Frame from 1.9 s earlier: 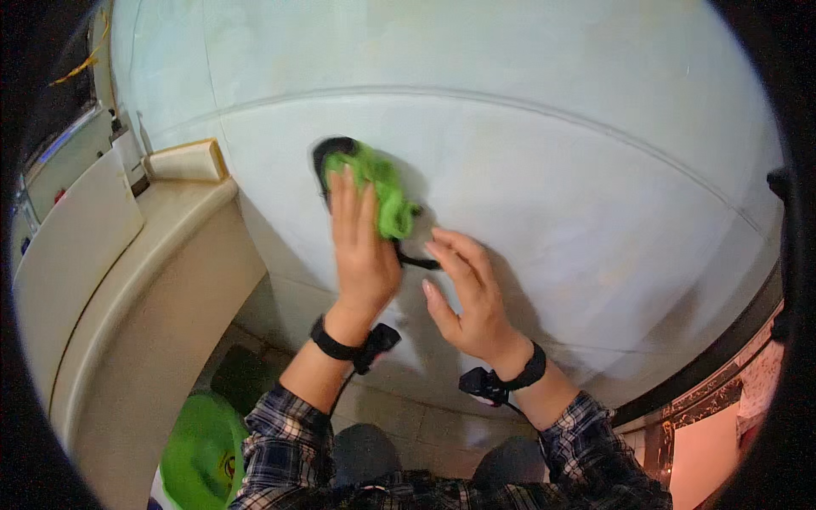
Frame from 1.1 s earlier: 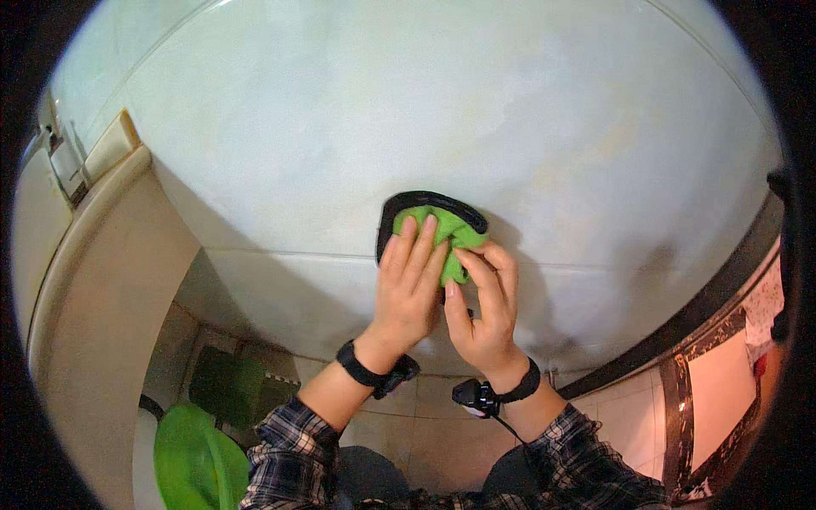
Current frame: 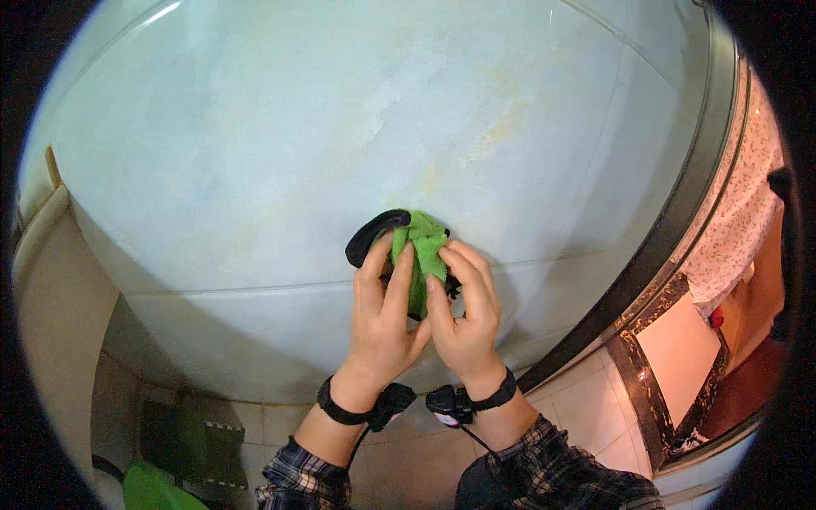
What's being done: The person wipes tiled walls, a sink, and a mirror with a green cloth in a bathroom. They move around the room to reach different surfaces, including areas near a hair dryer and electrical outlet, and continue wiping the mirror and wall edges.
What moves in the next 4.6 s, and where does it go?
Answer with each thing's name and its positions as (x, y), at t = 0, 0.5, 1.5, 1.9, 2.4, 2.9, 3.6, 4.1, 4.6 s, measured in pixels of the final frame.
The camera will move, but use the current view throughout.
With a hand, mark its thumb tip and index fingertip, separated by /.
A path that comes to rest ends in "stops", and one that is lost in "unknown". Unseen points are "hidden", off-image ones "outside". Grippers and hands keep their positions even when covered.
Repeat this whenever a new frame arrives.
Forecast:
green cloth with black trim: (408, 251) (423, 263) (439, 266) (497, 204) (514, 147) (533, 97) (404, 177) (378, 253) (378, 257)
left hand: (433, 296)/(410, 244) (397, 306)/(389, 264) (421, 322)/(431, 277) (435, 312)/(441, 267) (419, 307)/(419, 256) (418, 300)/(419, 249) (391, 295)/(379, 241) (375, 310)/(361, 264) (361, 302)/(353, 278)
right hand: (431, 280)/(443, 248) (416, 280)/(434, 248) (434, 284)/(434, 274) (468, 236)/(484, 196) (470, 186)/(507, 134) (496, 141)/(511, 90) (418, 220)/(378, 189) (370, 307)/(344, 283) (371, 301)/(353, 276)

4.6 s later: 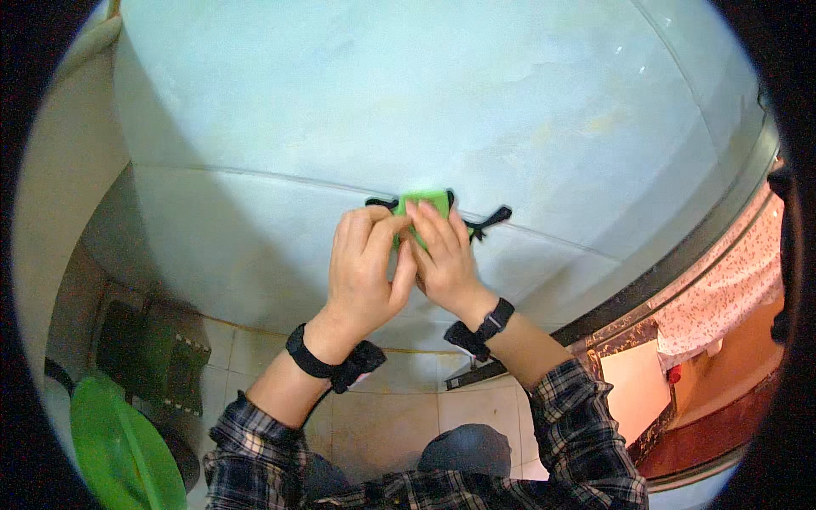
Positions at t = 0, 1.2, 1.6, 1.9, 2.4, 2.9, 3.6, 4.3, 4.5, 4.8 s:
green cloth with black trim: (425, 212) (342, 274) (366, 231) (394, 265) (426, 296) (465, 305) (443, 323) (395, 319) (389, 302) (372, 316)
left hand: (405, 248)/(406, 224) (326, 324)/(326, 284) (342, 292)/(346, 252) (360, 315)/(376, 279) (391, 331)/(412, 302) (427, 336)/(455, 311) (410, 349)/(433, 329) (366, 356)/(382, 325) (351, 336)/(371, 310) (344, 348)/(359, 321)
right hand: (406, 251)/(398, 224) (342, 300)/(323, 282) (363, 273)/(351, 249) (392, 295)/(382, 279) (419, 315)/(413, 303) (460, 313)/(460, 306) (439, 332)/(436, 321) (396, 336)/(393, 327) (387, 324)/(382, 311) (372, 334)/(366, 321)

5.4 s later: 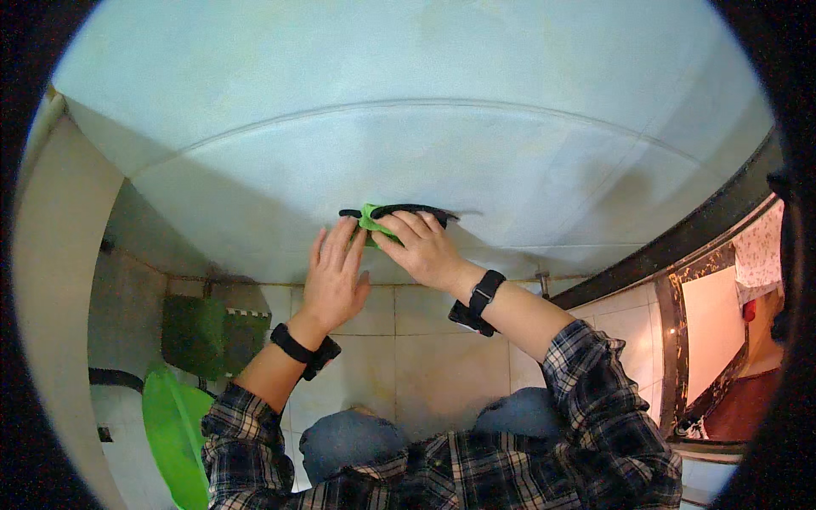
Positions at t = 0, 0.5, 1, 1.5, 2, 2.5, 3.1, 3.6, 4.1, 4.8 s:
green cloth with black trim: (385, 222) (375, 156) (548, 132) (442, 123) (435, 86) (552, 59) (510, 50) (404, 49) (429, 44) (389, 98)
left hand: (360, 274)/(362, 223) (366, 219)/(353, 156) (492, 204)/(522, 142) (416, 198)/(419, 133) (415, 170)/(413, 89) (433, 170)/(445, 84) (406, 166)/(409, 80) (394, 164)/(390, 82) (403, 166)/(405, 88) (379, 182)/(358, 113)
right hand: (386, 246)/(371, 228) (376, 196)/(359, 166) (540, 167)/(542, 133) (439, 161)/(425, 130) (427, 137)/(415, 95) (534, 102)/(538, 44) (496, 93)/(498, 36) (409, 101)/(386, 60) (426, 100)/(414, 43) (389, 145)/(361, 103)

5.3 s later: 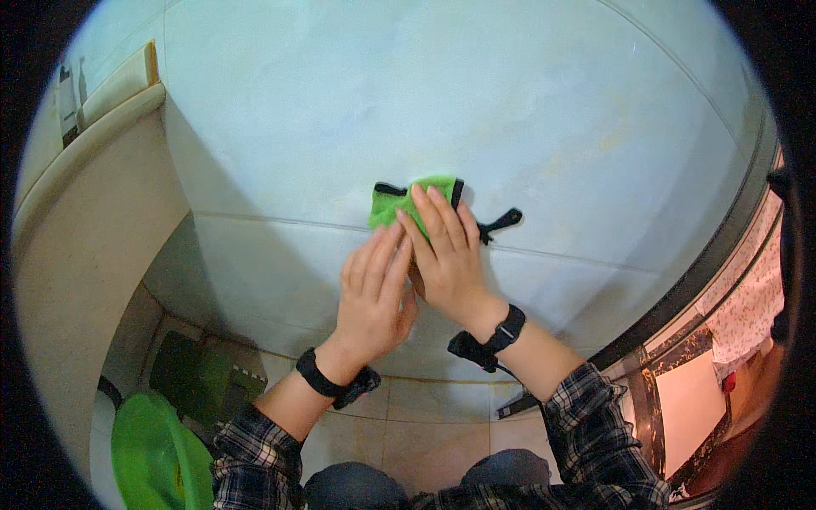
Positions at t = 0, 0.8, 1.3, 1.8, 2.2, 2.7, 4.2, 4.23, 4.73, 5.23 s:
green cloth with black trim: (414, 208) (409, 224) (382, 191) (323, 149) (337, 127) (375, 23) (554, 110) (552, 106) (541, 119) (364, 16)
left hand: (400, 285)/(406, 238) (410, 284)/(394, 233) (379, 228)/(363, 181) (312, 178)/(314, 124) (362, 163)/(359, 123) (402, 68)/(404, 10) (534, 144)/(561, 96) (533, 141)/(559, 96) (498, 121)/(506, 86) (341, 20)/outside
right hand: (412, 249)/(403, 212) (413, 273)/(409, 232) (400, 273)/(386, 233) (390, 242)/(374, 200) (373, 169)/(359, 124) (427, 65)/(425, 30) (571, 151)/(582, 125) (570, 147)/(580, 121) (556, 130)/(565, 105) (416, 27)/(415, 7)

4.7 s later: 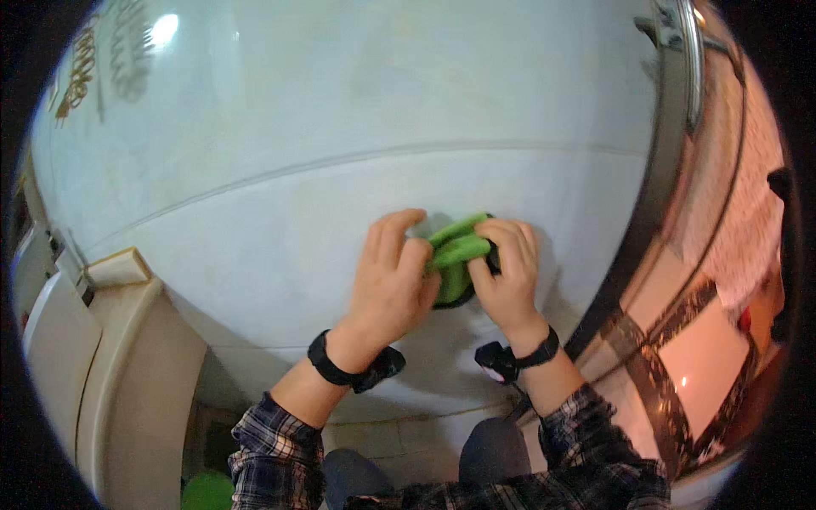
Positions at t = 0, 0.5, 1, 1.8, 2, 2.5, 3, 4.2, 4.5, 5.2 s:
green cloth with black trim: (458, 258) (296, 199) outside hidden hidden outside (217, 36) (128, 82) (128, 87) (116, 103)
left hand: (423, 267)/(421, 254) (279, 204)/(262, 170) (205, 6)/outside unknown
right hand: (476, 250)/(480, 232) (342, 197)/(335, 179) (249, 8)/outside unknown

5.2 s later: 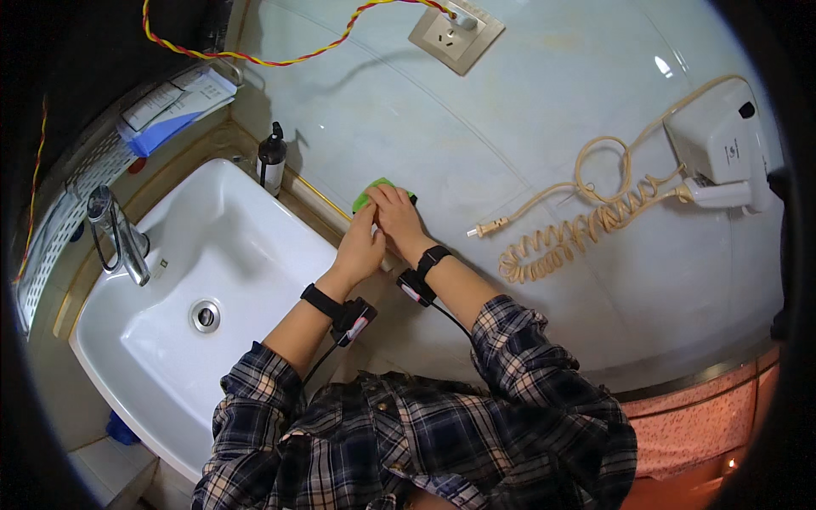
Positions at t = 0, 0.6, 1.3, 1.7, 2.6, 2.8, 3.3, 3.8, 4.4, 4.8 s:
green cloth with black trim: (380, 196) (386, 147) (450, 104) (431, 105) (570, 56) (528, 97) (384, 124) (367, 175) (306, 226) (266, 200)
left hand: (380, 232)/(375, 200) (357, 191)/(358, 161) (400, 151)/(406, 113) (406, 146)/(412, 114) (473, 119)/(489, 80) (425, 152)/(433, 117) (357, 175)/(353, 150) (347, 207)/(343, 180) (306, 257)/(299, 232) (269, 228)/(260, 208)
right hand: (378, 212)/(372, 198) (382, 157)/(380, 140) (447, 118)/(447, 95) (427, 118)/(425, 105) (542, 71)/(555, 43) (511, 121)/(513, 93) (386, 150)/(378, 137) (374, 190)/(364, 181) (319, 258)/(303, 238) (280, 232)/(266, 216)

